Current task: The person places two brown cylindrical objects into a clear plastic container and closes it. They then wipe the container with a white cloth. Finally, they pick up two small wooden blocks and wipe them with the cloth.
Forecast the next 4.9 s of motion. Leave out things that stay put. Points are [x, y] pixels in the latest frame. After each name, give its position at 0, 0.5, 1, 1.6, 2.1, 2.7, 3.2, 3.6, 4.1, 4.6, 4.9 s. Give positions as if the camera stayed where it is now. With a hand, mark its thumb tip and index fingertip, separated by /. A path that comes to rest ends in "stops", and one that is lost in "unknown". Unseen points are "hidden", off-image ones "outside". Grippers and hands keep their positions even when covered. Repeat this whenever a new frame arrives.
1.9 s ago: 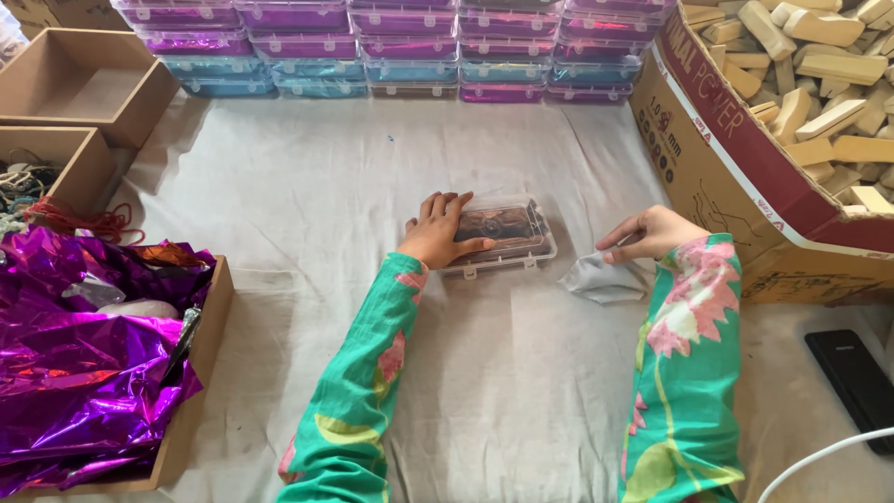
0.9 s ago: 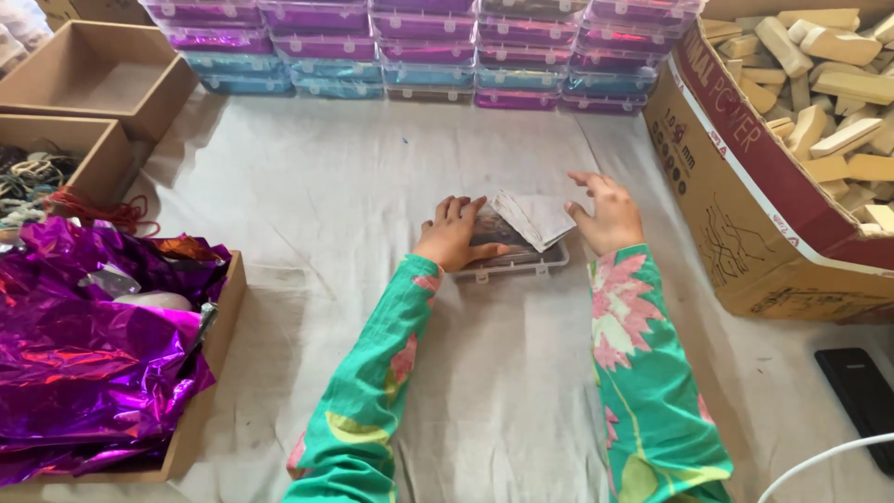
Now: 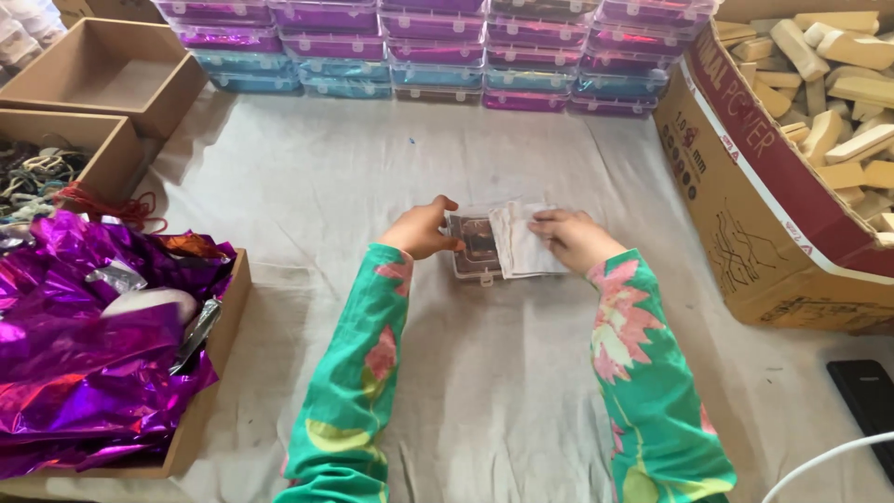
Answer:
white cloth: [525, 239] [515, 245] [505, 237] [527, 223] [524, 228] [523, 231] [525, 231] [526, 228] [517, 233] [517, 235] [488, 254]
right hand: [547, 250]/[529, 228] [524, 251]/[498, 231] [485, 280]/[502, 217] [487, 264]/[523, 196] [484, 266]/[508, 205] [482, 264]/[515, 207] [486, 258]/[512, 208] [482, 262]/[509, 205] [474, 273]/[496, 217] [475, 277]/[499, 216] [458, 309]/[487, 232]

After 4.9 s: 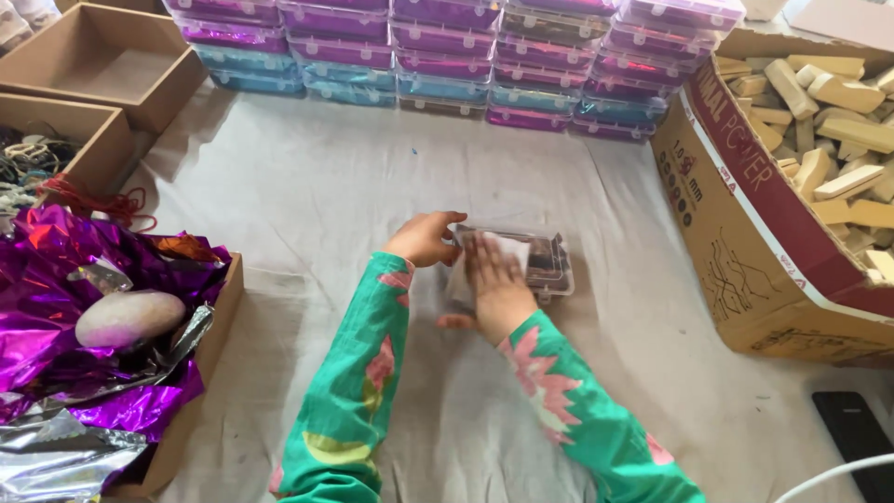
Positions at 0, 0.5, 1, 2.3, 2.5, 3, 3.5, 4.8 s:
right hand: [453, 322]/[486, 245] [446, 320]/[477, 246] [445, 330]/[476, 243] [444, 316]/[478, 239] [452, 292]/[476, 227] [440, 303]/[473, 232] [441, 321]/[487, 246] [437, 319]/[477, 236]

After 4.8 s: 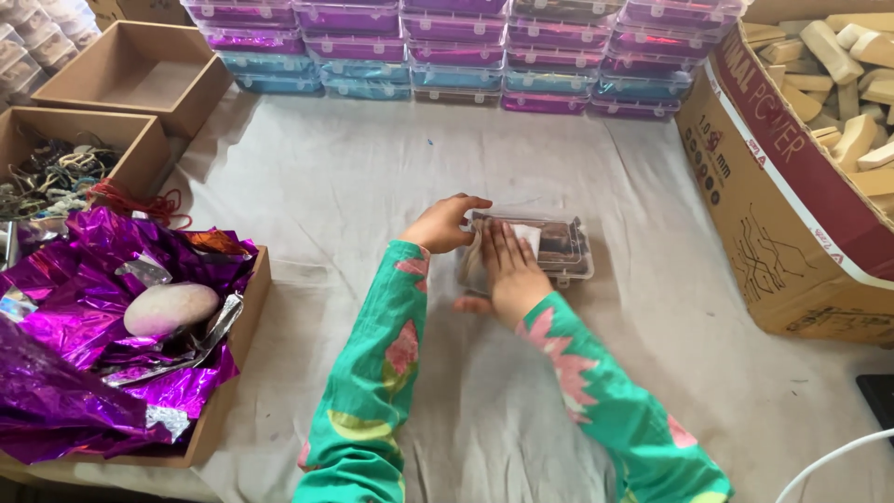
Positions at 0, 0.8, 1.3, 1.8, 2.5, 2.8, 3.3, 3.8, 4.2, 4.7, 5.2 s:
white cloth: [503, 251] [554, 218] [583, 258] [568, 253] [573, 232] [556, 237] [542, 226] [557, 236] [548, 237] [550, 231] [558, 227]
left hand: [469, 237]/[490, 203] [539, 294]/[535, 209] [539, 294]/[535, 211] [539, 296]/[536, 212] [538, 292]/[530, 207] [525, 289]/[509, 207] [489, 256]/[476, 198] [491, 259]/[480, 201] [502, 309]/[515, 211] [523, 303]/[515, 210] [531, 274]/[520, 209]
right hand: [456, 310]/[494, 226] [565, 226]/[564, 195] [578, 251]/[593, 266] [570, 240]/[574, 212] [530, 282]/[545, 219] [530, 260]/[566, 210] [509, 261]/[531, 206] [540, 257]/[559, 205] [507, 297]/[526, 209] [536, 243]/[556, 202] [538, 244]/[558, 202]

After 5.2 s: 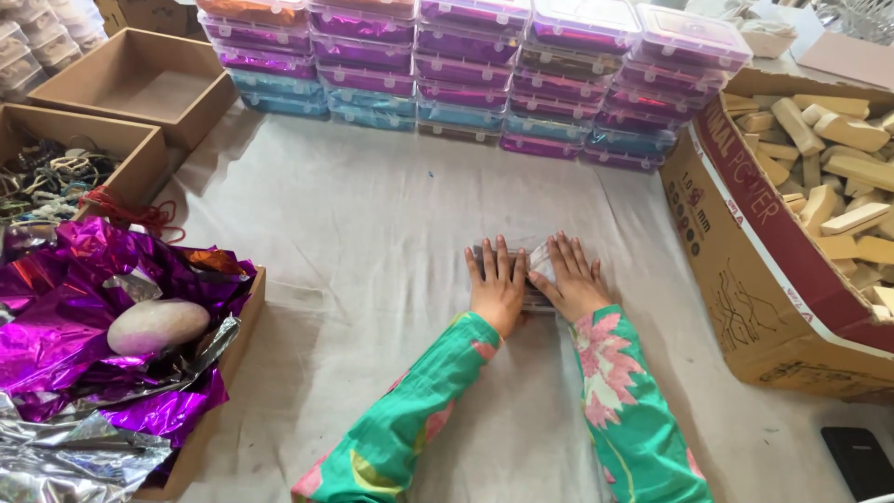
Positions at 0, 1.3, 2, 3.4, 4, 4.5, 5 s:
white cloth: [553, 263] [529, 269] [517, 262] [514, 268] [539, 263] [550, 267] [570, 256]
left hand: [524, 307]/[519, 243] [506, 317]/[488, 251] [505, 309]/[494, 248] [490, 316]/[483, 243] [498, 315]/[481, 242] [501, 325]/[479, 239] [531, 312]/[538, 266]
right hand: [533, 278]/[554, 239] [502, 279]/[505, 242] [495, 286]/[496, 248] [487, 309]/[492, 251] [508, 293]/[538, 239] [546, 279]/[541, 247] [581, 267]/[561, 243]

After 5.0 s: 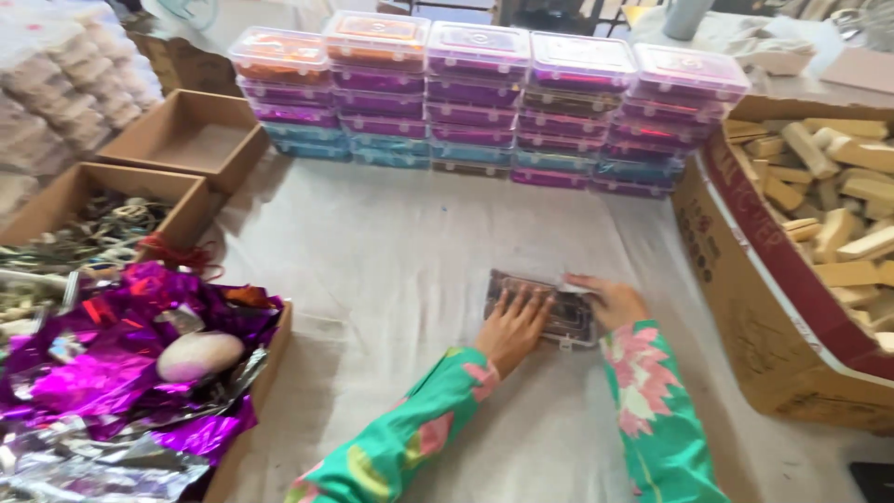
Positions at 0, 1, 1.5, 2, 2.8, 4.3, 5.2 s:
clear plastic container with dark contents: [542, 309] [471, 169] [260, 52] [267, 15] [286, 15] [274, 25] [274, 25]
white cloth: [580, 288] [537, 302] [504, 304] [498, 308] [498, 298] [518, 305] [510, 293]
left hand: [540, 343]/[546, 298] [466, 220]/[469, 169] [260, 72]/[263, 52] [273, 27]/[271, 12] [354, 43]/outside [524, 307]/[517, 296] [510, 309]/[505, 304]
right hand: [591, 299]/[570, 275] [510, 289]/[537, 257] [491, 302]/[496, 285] [487, 306]/[488, 297] [488, 298]/[490, 290] [534, 294]/[522, 275] [705, 217]/[709, 203]

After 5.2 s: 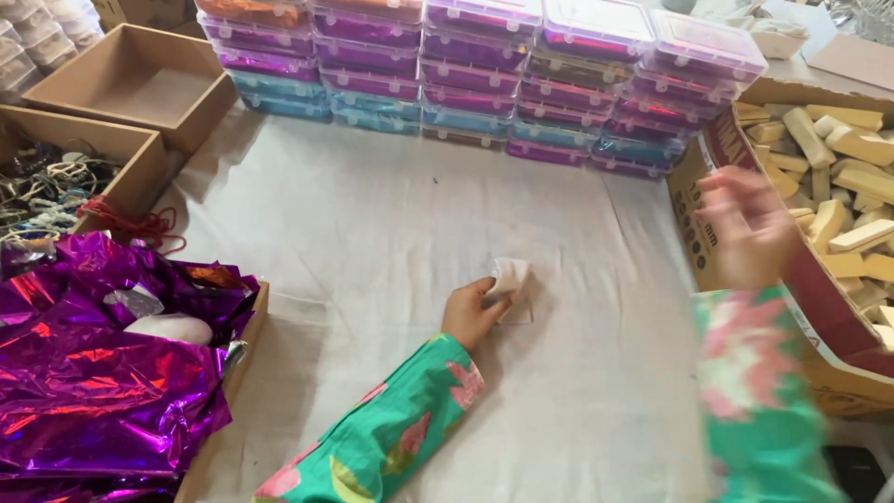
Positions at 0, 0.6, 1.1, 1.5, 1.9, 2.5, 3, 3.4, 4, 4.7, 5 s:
white cloth: [508, 278] [524, 289] [531, 287] [535, 290] [536, 288] [477, 252] [466, 249] [466, 253] [556, 278] [567, 304] [549, 312]
small wooden block: hidden hidden hidden outside [893, 133] [708, 203] [522, 295] stops
small wooden block: hidden hidden hidden [863, 180] [857, 162] [693, 236] [506, 338] [506, 338] [506, 338] [524, 332] [519, 329]
wide pale wooden block: hidden hidden [821, 235] outside outside [783, 180] [756, 161] hidden hidden hidden hidden
left hand: [508, 295]/[502, 289] [513, 309]/[507, 300] [518, 306]/[512, 301] [523, 308]/[517, 301] [524, 308]/[519, 301] [480, 270]/[471, 266] [469, 262]/[460, 253] [472, 262]/[464, 252] [554, 300]/[544, 274] [529, 353]/[520, 327] [526, 347]/[521, 312]

